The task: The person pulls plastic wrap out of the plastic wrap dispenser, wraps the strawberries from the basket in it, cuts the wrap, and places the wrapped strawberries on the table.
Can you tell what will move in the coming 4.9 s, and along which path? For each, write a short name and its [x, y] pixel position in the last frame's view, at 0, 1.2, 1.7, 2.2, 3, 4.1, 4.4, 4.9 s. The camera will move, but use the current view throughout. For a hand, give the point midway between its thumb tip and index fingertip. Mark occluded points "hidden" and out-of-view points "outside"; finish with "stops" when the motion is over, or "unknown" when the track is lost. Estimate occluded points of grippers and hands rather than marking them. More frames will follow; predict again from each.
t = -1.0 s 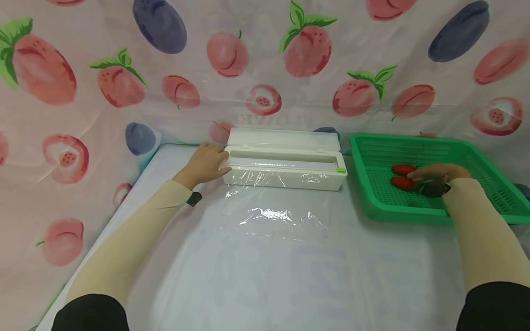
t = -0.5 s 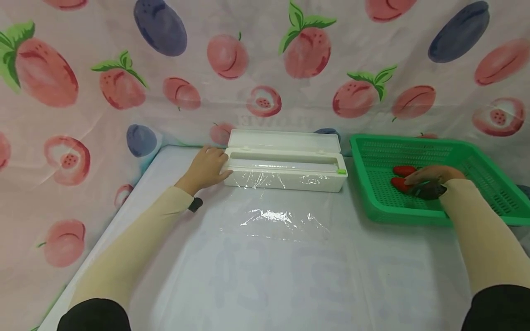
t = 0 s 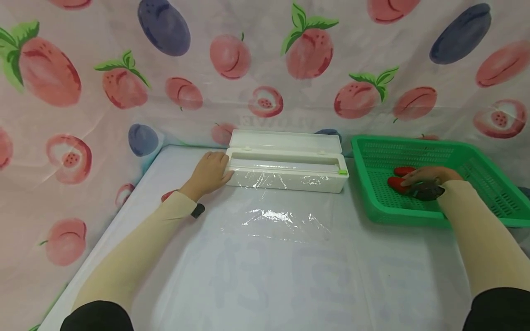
red strawberry: [399, 184] [391, 159] [370, 160] [330, 180] [284, 217] [277, 223] stops
right hand: [403, 181] [395, 157] [373, 156] [333, 179] [288, 213] [281, 219] [282, 218] [292, 212]

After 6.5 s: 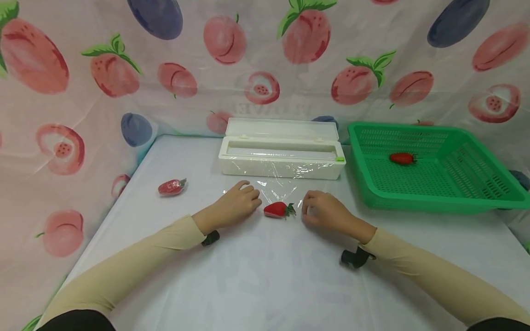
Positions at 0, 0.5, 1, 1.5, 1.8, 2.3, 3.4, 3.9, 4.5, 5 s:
red strawberry: [277, 210] [278, 204] [279, 209] [280, 208] [280, 208] [281, 207] [282, 204] [283, 202] [281, 195] [280, 193]
clear plastic wrap sheet: [279, 196] [280, 193] [281, 195] [280, 191] [280, 191] [281, 191] [282, 189] [282, 183] stops
left hand: [257, 205] [259, 194] [261, 192] [277, 207] [276, 208] [277, 206] [278, 202] [284, 196] [280, 194] [280, 192]
right hand: [306, 216] [304, 207] [304, 207] [285, 209] [285, 208] [293, 212] [287, 205] [286, 197] [288, 185] [284, 193]

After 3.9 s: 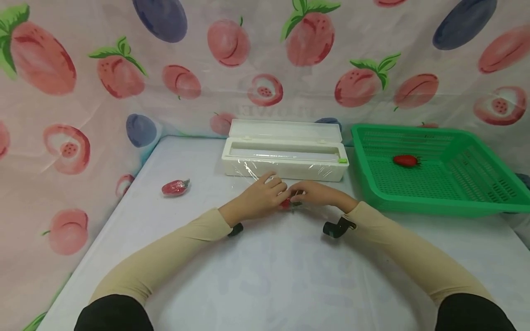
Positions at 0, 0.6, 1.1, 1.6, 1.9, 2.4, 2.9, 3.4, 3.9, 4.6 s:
red strawberry: [286, 203] [284, 196] [283, 195] [283, 193] [282, 192] stops
left hand: [286, 197] [282, 196] [283, 193] [277, 192] [276, 192] [277, 190] [281, 184] [282, 185] [276, 183] [267, 181]
right hand: [289, 199] [290, 187] [287, 195] [289, 194] [292, 192] [294, 188] [298, 186] [301, 178] [294, 189] [293, 189]

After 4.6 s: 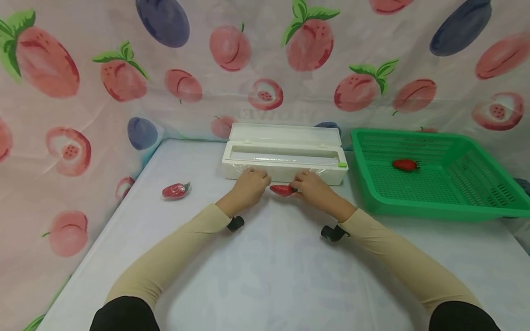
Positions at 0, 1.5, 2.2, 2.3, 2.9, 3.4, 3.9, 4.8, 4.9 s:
green slide cutter of the wrap dispenser: [342, 165] hidden hidden hidden hidden [335, 164] [333, 165] [282, 161] [282, 162]
left hand: [267, 185] [276, 184] [304, 170] [310, 168] [335, 164] [337, 165] [332, 162] [281, 160] [281, 161]
right hand: [293, 192] [321, 163] [327, 166] [327, 167] [328, 168] [332, 168] [328, 166] stops

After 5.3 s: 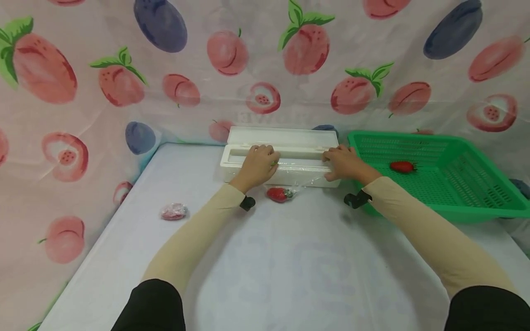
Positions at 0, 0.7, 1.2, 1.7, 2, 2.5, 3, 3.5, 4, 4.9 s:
red strawberry: [278, 194] [278, 194] [278, 194] [279, 194] [280, 194] [284, 208] [285, 213] [285, 210] stops
clear plastic wrap sheet: [287, 186] [287, 186] [287, 186] [287, 188] [288, 189] [286, 201] [286, 206] stops
green slide cutter of the wrap dispenser: [274, 165] hidden hidden [226, 161] stops
left hand: [278, 163] [250, 160] [239, 160] [275, 190] [277, 191] [280, 209] [284, 212] [283, 211] stops
right hand: [325, 169] [325, 169] [325, 169] [326, 167] [322, 165] [297, 207] [294, 213] [292, 208] stops

